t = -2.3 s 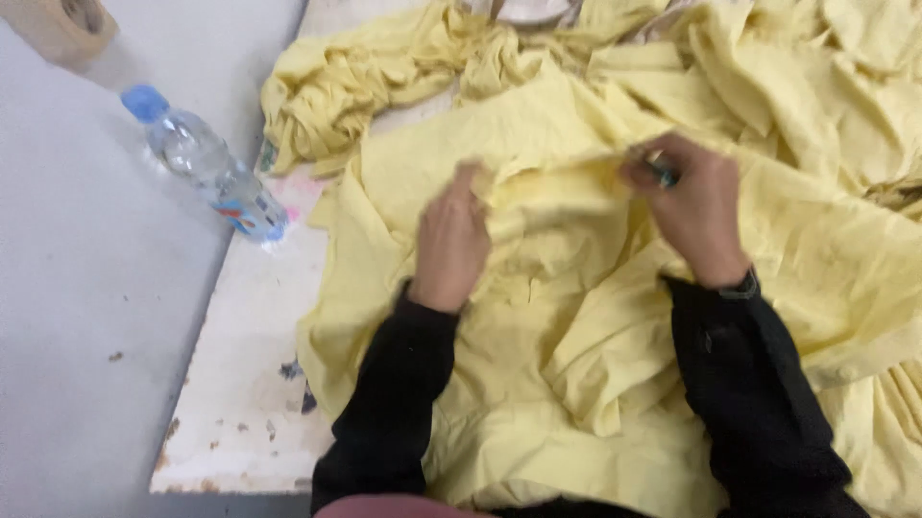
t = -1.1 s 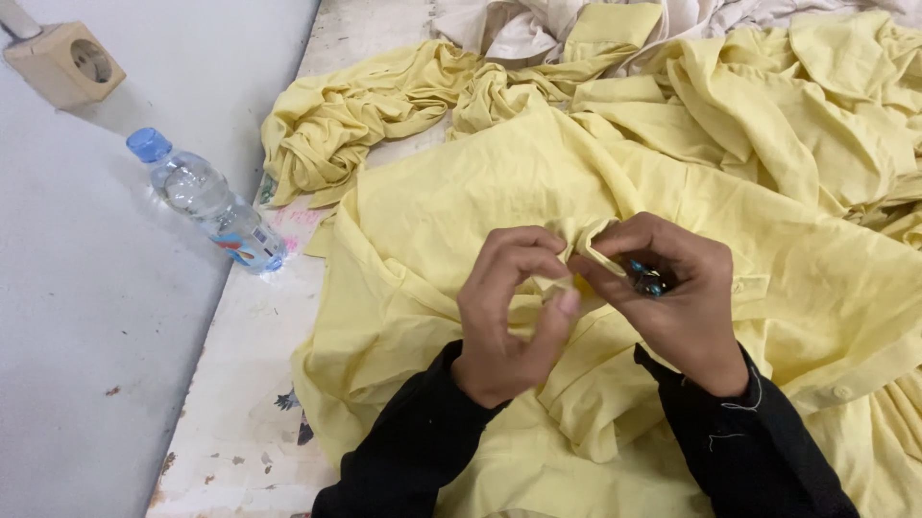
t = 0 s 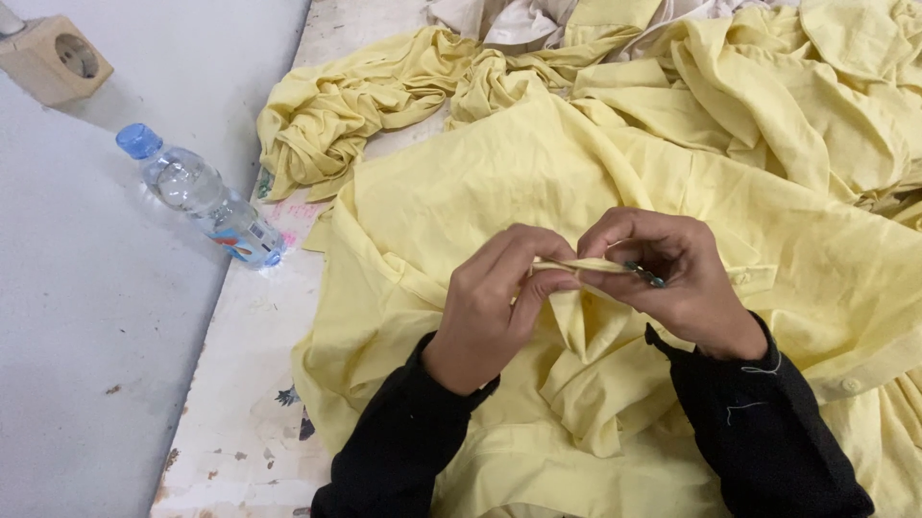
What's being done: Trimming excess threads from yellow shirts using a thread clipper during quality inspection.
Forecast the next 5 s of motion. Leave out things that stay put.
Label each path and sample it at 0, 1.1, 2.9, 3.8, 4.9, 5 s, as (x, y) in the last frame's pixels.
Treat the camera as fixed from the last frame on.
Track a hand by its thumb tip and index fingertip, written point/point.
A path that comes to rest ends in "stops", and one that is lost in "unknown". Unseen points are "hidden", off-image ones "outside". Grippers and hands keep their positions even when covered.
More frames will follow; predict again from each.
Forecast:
yellow button-up shirt: (569, 309) (562, 311) (506, 339) (528, 374) (525, 286) (519, 271)
black and teal thread clipper: (644, 273) (683, 264) hidden (687, 512) (651, 496) (721, 393)
left hand: (570, 266)/(569, 262) (601, 286)/(577, 252) (366, 254)/(282, 212) outside (532, 331)/(556, 306) (498, 304)/(513, 277)
right hand: (580, 277)/(583, 271) (619, 228)/(631, 230) (710, 298)/(693, 300) outside/(670, 474) (577, 475)/(591, 430) (621, 370)/(686, 283)

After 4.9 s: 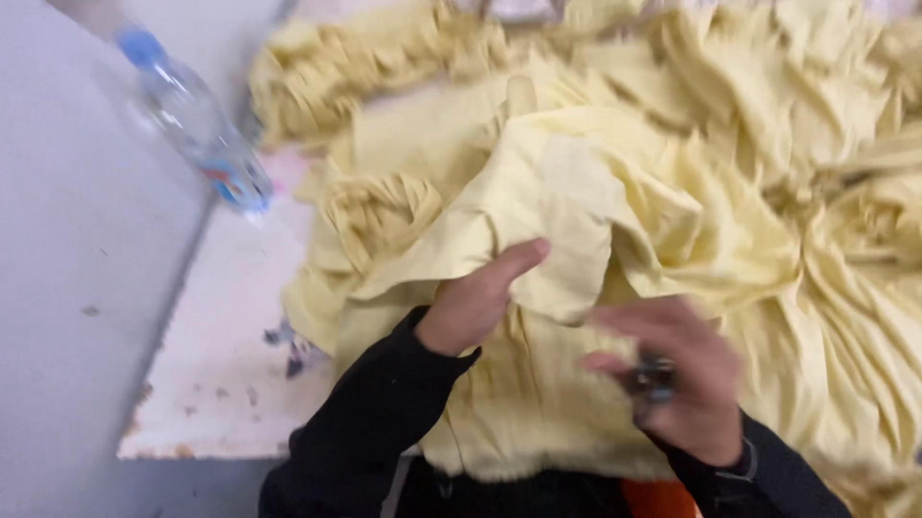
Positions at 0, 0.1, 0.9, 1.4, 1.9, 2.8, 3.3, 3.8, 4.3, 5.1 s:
yellow button-up shirt: (540, 209) (537, 193) (508, 184) (511, 183) (505, 177) (522, 157) (517, 166) (516, 166) stops
black and teal thread clipper: (653, 380) (721, 281) (694, 188) (610, 219) (616, 228) (719, 145) (636, 205) (627, 183) (600, 189) (634, 198)
left hand: (548, 244)/(564, 235) (521, 213)/(524, 208) (481, 228)/(515, 210) (503, 229)/(516, 221) (514, 205)/(521, 206) (437, 157)/(448, 127) (559, 209)/(556, 168) (558, 222)/(554, 179) (565, 230)/(564, 186) (570, 226)/(582, 191)
right hand: (585, 370)/(601, 328) (634, 268)/(696, 188) (638, 184)/(656, 142) (583, 239)/(594, 208) (595, 253)/(603, 227) (649, 140)/(656, 127) (580, 192)/(597, 160) (601, 195)/(622, 158) (589, 196)/(606, 182) (590, 217)/(621, 175)

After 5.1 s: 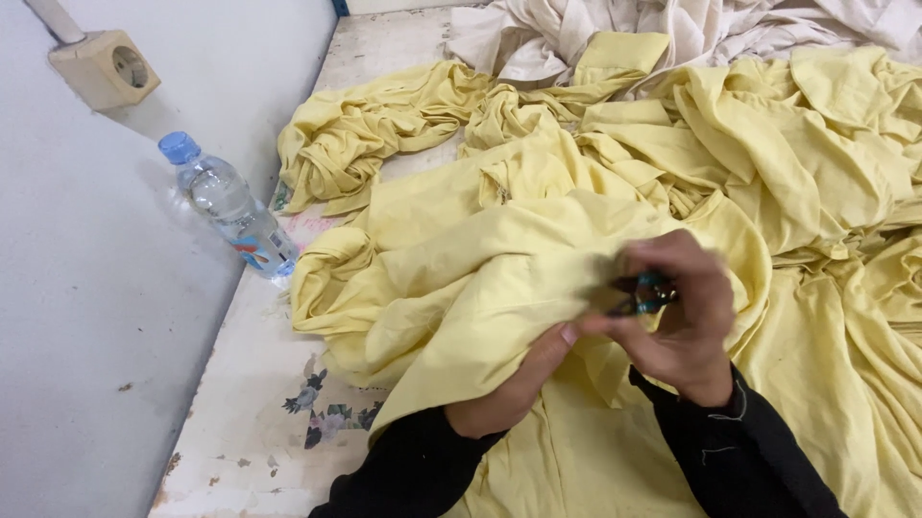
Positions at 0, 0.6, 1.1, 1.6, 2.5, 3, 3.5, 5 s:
yellow button-up shirt: (511, 266) (522, 273) (516, 273) (523, 257) (507, 266) (506, 265) (504, 267) (541, 243)
black and teal thread clipper: (643, 294) (687, 333) (656, 271) (708, 243) (642, 275) (623, 283) (661, 304) (622, 370)
left hand: (575, 327)/(587, 285) (603, 342)/(606, 283) (597, 367)/(584, 284) (476, 313)/(472, 287) (536, 341)/(532, 323) (527, 336)/(523, 317) (554, 353)/(521, 304) (573, 342)/(572, 342)
right hand: (596, 312)/(628, 269) (640, 348)/(644, 317) (587, 264)/(598, 243) (658, 221)/(668, 213) (619, 288)/(639, 250) (603, 293)/(617, 269) (625, 340)/(643, 271) (565, 341)/(581, 298)

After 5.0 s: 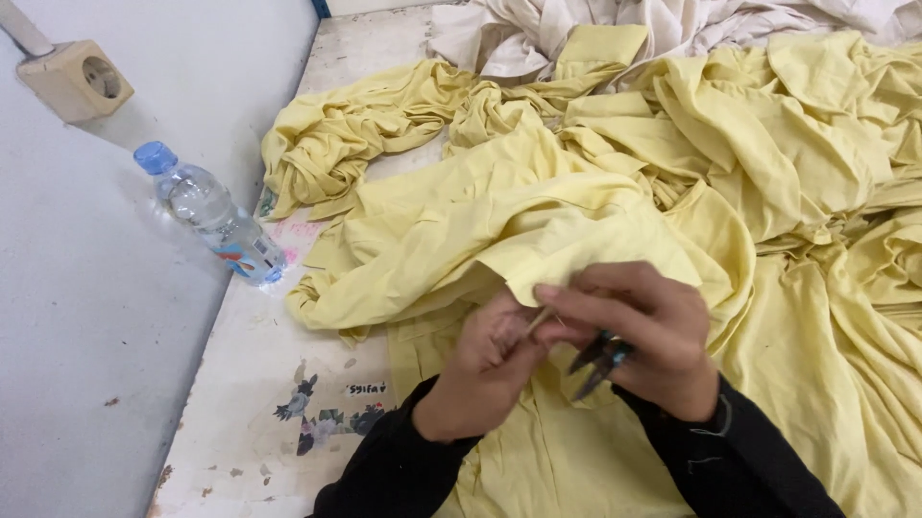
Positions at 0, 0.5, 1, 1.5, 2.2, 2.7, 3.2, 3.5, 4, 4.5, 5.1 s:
yellow button-up shirt: (519, 237) (512, 230) (511, 233) (500, 231) (504, 243) (483, 255) (493, 256) (504, 267) (515, 254) (519, 258) (514, 262)
black and teal thread clipper: (601, 360) (599, 290) (584, 304) (574, 323) (667, 255) (564, 323) (722, 219) (682, 239) (690, 241) (681, 259) (628, 309)
left hand: (554, 335)/(553, 334) (554, 342)/(559, 273) (564, 350)/(568, 268) (534, 364)/(539, 248) (536, 303)/(545, 300) (384, 233)/(393, 241) (299, 204)/(300, 218) (520, 282)/(506, 268) (578, 311)/(582, 304) (597, 320)/(578, 274) (540, 283)/(553, 288)
right hand: (546, 333)/(558, 290) (579, 309)/(596, 270) (567, 314)/(575, 296) (537, 360)/(557, 281) (605, 270)/(595, 267) (515, 310)/(567, 220) (670, 222)/(666, 215) (625, 243)/(634, 261) (623, 248)/(631, 266) (618, 268)/(615, 276) (557, 315)/(553, 280)

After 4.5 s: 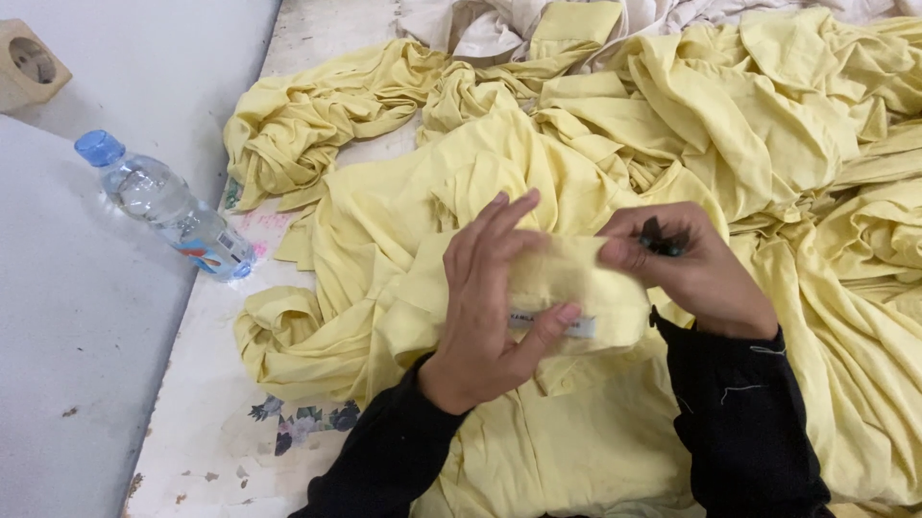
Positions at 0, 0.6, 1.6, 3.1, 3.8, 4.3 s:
yellow button-up shirt: (497, 245) (492, 249) (474, 256) (489, 261) (553, 248) (409, 275)
black and teal thread clipper: (660, 240) (608, 294) (583, 287) (675, 248) (598, 305) (525, 360)
left hand: (577, 306)/(557, 260) (519, 270)/(532, 275) (503, 283)/(507, 299) (513, 281)/(535, 254) (384, 304)/(367, 314) (326, 22)/(340, 26)
right hand: (597, 251)/(595, 260) (537, 302)/(531, 266) (558, 298)/(553, 275) (607, 251)/(594, 225) (755, 146)/(767, 103) (450, 361)/(469, 268)

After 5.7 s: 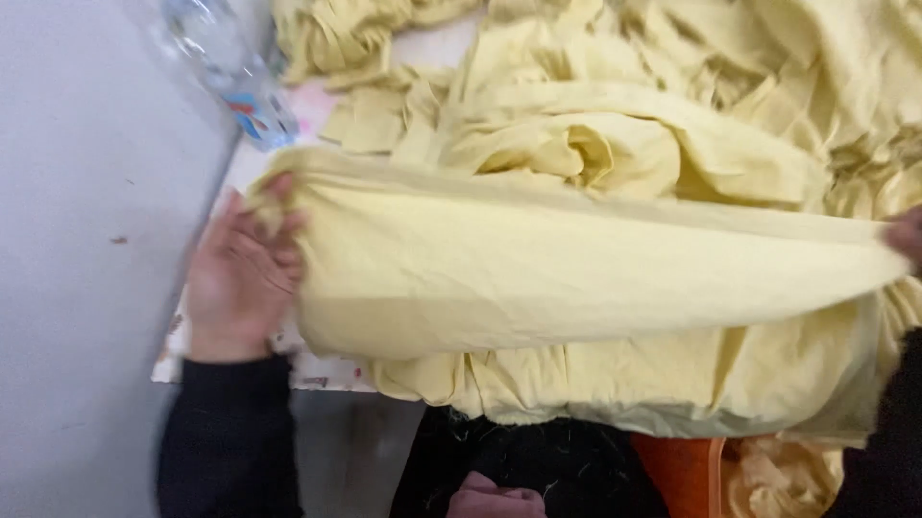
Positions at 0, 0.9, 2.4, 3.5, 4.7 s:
yellow button-up shirt: (562, 245) (571, 260) (605, 139) (614, 141) (620, 120)
black and teal thread clipper: hidden (866, 273) (773, 103) (752, 122) (729, 153)
left hand: (243, 202)/(278, 204) (417, 216)/(405, 201) (692, 130)/(660, 137) (677, 124)/(664, 115) (647, 97)/(656, 95)
right hand: (851, 239)/(857, 245) (817, 273)/(814, 275) (688, 123)/(700, 115) (677, 120)/(678, 112) (728, 158)/(734, 139)

